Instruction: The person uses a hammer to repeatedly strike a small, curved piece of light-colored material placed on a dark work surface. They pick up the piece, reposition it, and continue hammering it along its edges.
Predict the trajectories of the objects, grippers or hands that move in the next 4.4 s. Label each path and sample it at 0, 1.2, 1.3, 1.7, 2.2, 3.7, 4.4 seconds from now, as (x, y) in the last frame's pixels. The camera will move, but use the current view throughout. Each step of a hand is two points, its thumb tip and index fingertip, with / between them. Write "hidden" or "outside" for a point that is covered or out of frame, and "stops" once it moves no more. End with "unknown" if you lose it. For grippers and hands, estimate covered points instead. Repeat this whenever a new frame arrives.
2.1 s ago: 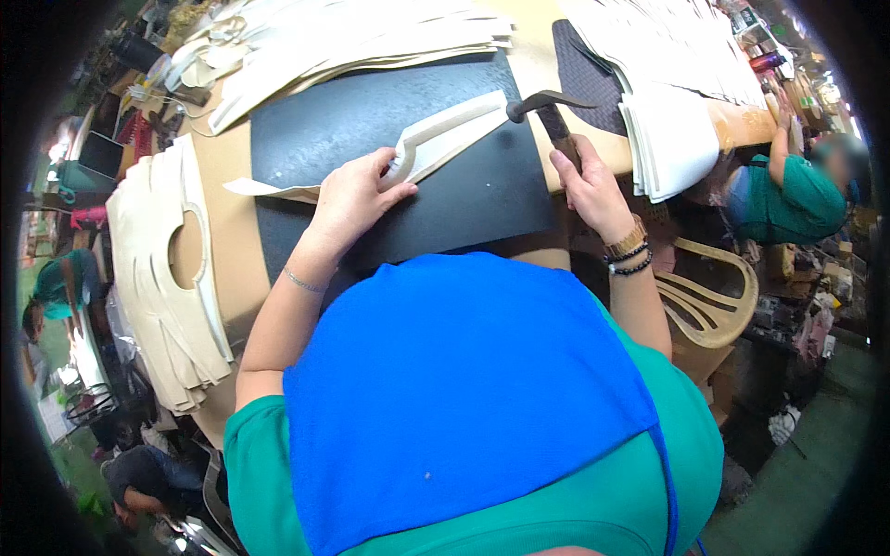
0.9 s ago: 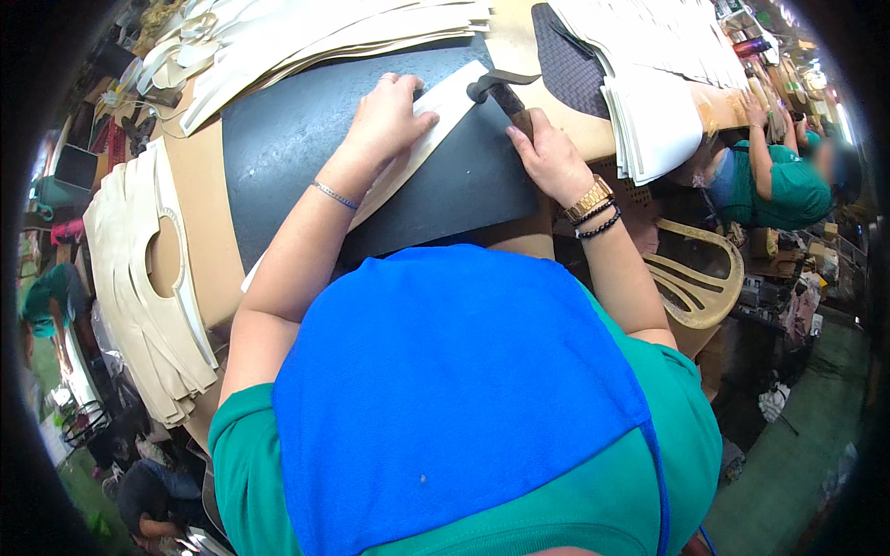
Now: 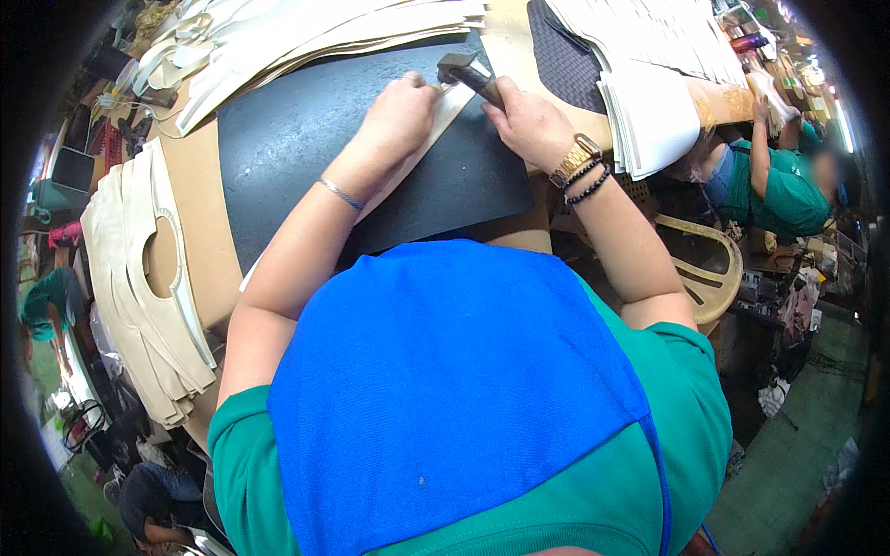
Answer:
cobbler's hammer: (474, 79) (439, 107) (440, 104) (442, 123) (445, 129) (411, 125) (393, 135)
curved cream leather piece: (400, 171) (401, 169) (395, 164) (366, 163) (375, 155) (381, 164) (363, 178)
left hand: (431, 101)/(430, 96) (412, 174)/(402, 147) (401, 179)/(398, 146) (378, 172)/(374, 143) (396, 148)/(382, 140) (378, 172)/(370, 164) (352, 193)/(346, 186)
right hand: (488, 103)/(503, 92) (457, 132)/(469, 117) (454, 132)/(468, 116) (459, 151)/(474, 138) (460, 159)/(474, 144) (436, 145)/(445, 125) (418, 164)/(428, 144)

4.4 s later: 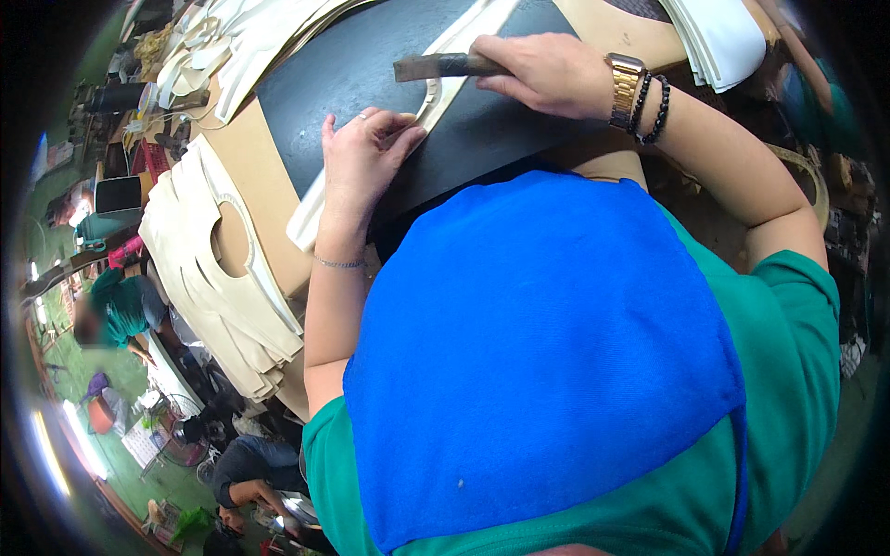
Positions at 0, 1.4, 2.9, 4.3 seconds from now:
cobbler's hammer: (448, 65) (466, 89) (454, 110) (457, 85)
curved cream leather piece: (427, 117) (437, 126) (439, 138) (442, 107)
left hand: (418, 133)/(411, 127) (434, 140)/(425, 137) (405, 158)/(408, 148) (401, 139)/(384, 122)
right hand: (483, 89)/(489, 68) (502, 111)/(506, 88) (492, 137)/(502, 113) (486, 107)/(501, 89)

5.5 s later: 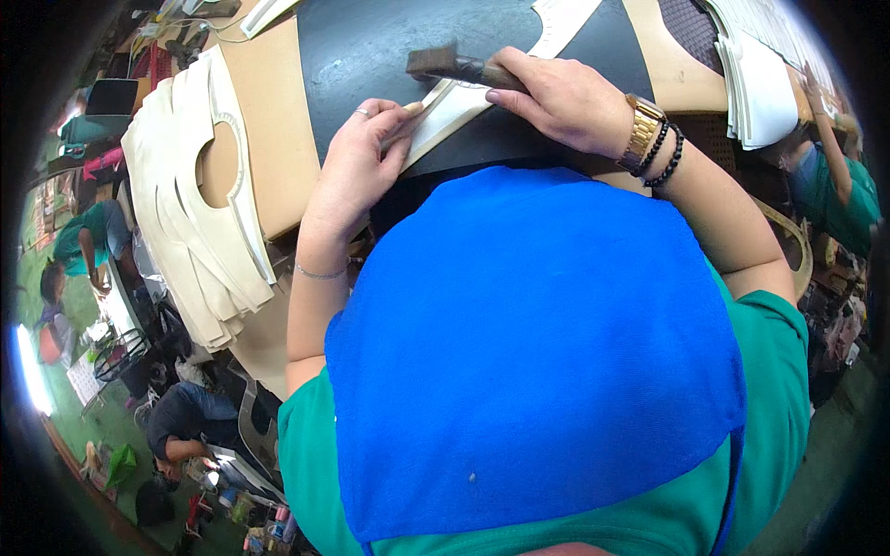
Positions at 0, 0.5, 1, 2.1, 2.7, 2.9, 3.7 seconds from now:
cobbler's hammer: (466, 69) (434, 101) (548, 51) (584, 50) (571, 50) (573, 47) (629, 47)
curved cream leather piece: (480, 95) (514, 76) (458, 97) (209, 149) (201, 147) stops
curved cream leather piece: hidden hidden hidden hidden hidden outside (474, 95)
left hand: (410, 138)/(415, 111) (387, 160)/(386, 145) (361, 167)/(341, 141) (231, 160)/(225, 153) (245, 71)/(231, 66) outside (524, 59)/(506, 29)
right hand: (492, 98)/(501, 74) (471, 125)/(476, 97) (568, 84)/(568, 67) (598, 82)/(595, 80) (589, 82)/(591, 77) (588, 79)/(592, 73) (636, 76)/(648, 71)

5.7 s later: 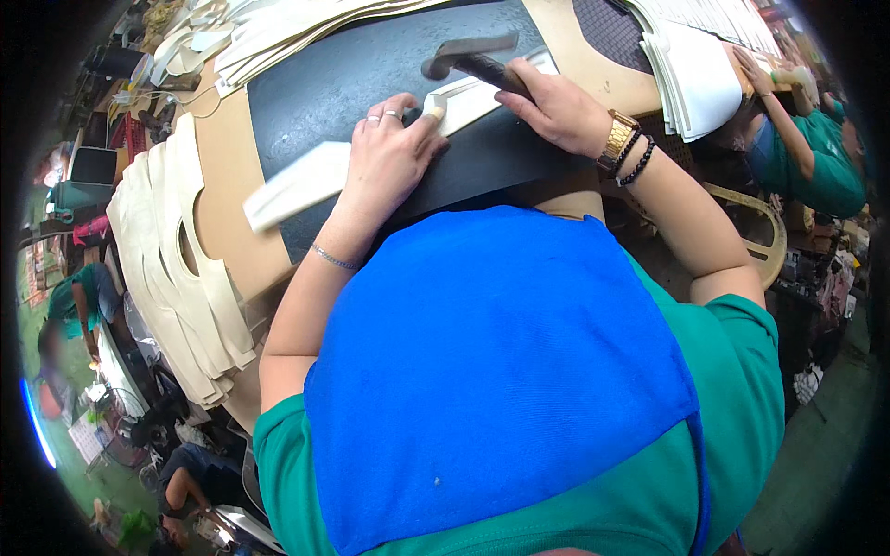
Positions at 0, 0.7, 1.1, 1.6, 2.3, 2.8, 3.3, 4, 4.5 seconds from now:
cobbler's hammer: (483, 68) (490, 83) (481, 82) (470, 79) (456, 95) (441, 99) (438, 115) (454, 106) (446, 123)
curved cream leather piece: (428, 133) (419, 121) (433, 119) (423, 126) (424, 134) (415, 145) (400, 155) (414, 146) (411, 154)
left hand: (441, 137)/(439, 112) (442, 115)/(420, 106) (438, 115)/(434, 111) (425, 115)/(419, 116) (424, 136)/(414, 130) (410, 150)/(401, 145) (393, 171)/(383, 156) (413, 162)/(400, 150) (399, 173)/(389, 165)
right hand: (502, 93)/(510, 76) (506, 113)/(516, 100) (501, 109)/(515, 94) (492, 102)/(506, 83) (484, 113)/(492, 91) (472, 121)/(480, 99) (466, 136)/(473, 111) (478, 135)/(489, 112) (472, 144)/(485, 125)

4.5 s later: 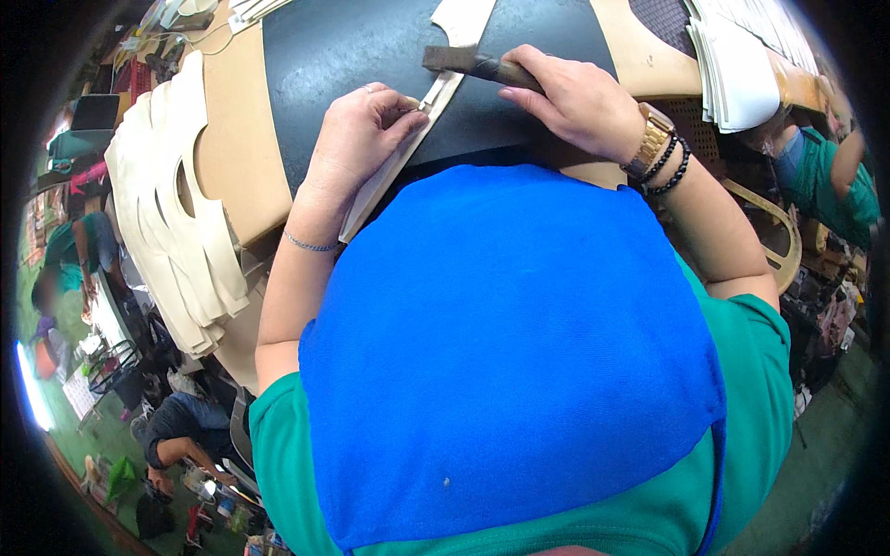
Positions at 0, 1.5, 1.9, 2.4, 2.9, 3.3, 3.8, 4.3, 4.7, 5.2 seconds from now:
cobbler's hammer: (480, 67) (498, 74) (501, 68) (491, 95) (480, 99) (464, 97) (470, 67) (443, 44) (450, 48) (410, 83)
curved cream leather piece: (437, 97) (455, 101) (459, 95) (463, 90) (462, 90) (468, 81) (474, 46) (482, 58) (461, 79) (475, 64)
left hand: (422, 115)/(411, 106) (440, 118)/(433, 111) (423, 122)/(424, 112) (416, 125)/(418, 113) (407, 131)/(419, 117) (412, 159)/(408, 142) (405, 108)/(381, 83) (400, 109)/(401, 89) (386, 122)/(392, 98) (359, 155)/(364, 132)
right hand: (506, 92)/(522, 75) (518, 113)/(535, 91) (518, 115)/(531, 92) (519, 128)/(534, 107) (507, 128)/(520, 105) (493, 126)/(500, 99) (495, 95)/(508, 73) (463, 77)/(477, 56) (466, 81)/(483, 62) (441, 112)/(448, 86)

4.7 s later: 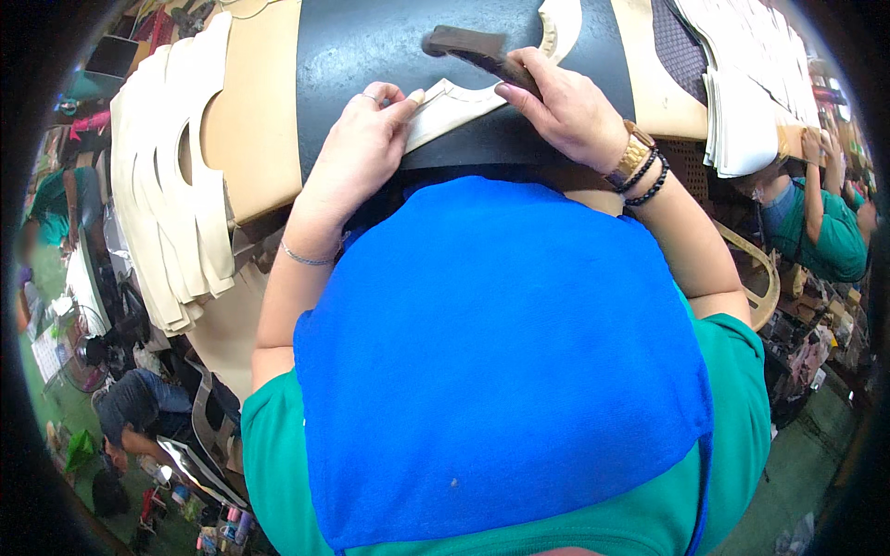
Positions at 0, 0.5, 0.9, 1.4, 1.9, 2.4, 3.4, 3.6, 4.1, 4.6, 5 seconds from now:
cobbler's hammer: (489, 60) (445, 86) (421, 107) (475, 87) (573, 60) (563, 56) (633, 64) (620, 69) (622, 70) (599, 37) (600, 36)
curved cream leather piece: (501, 92) (517, 80) (507, 84) (396, 93) (277, 54) (181, 119) stops
left hand: (408, 120)/(418, 97) (375, 149)/(384, 126) (362, 160)/(360, 146) (268, 174)/(258, 169) (248, 100)/(245, 87) (240, 28)/(223, 23) (462, 111)/(456, 87) (519, 67)/(510, 37) (552, 42)/(546, 32) (535, 47)/(536, 43) (515, 53)/(526, 43)
right hand: (499, 94)/(517, 80) (470, 120)/(480, 95) (442, 136)/(449, 106) (498, 118)/(507, 99) (578, 90)/(568, 95) (567, 87)/(558, 90) (629, 95)/(637, 94) (618, 96)/(632, 97) (619, 99)/(634, 99) (608, 63)/(623, 60) (600, 63)/(612, 59)

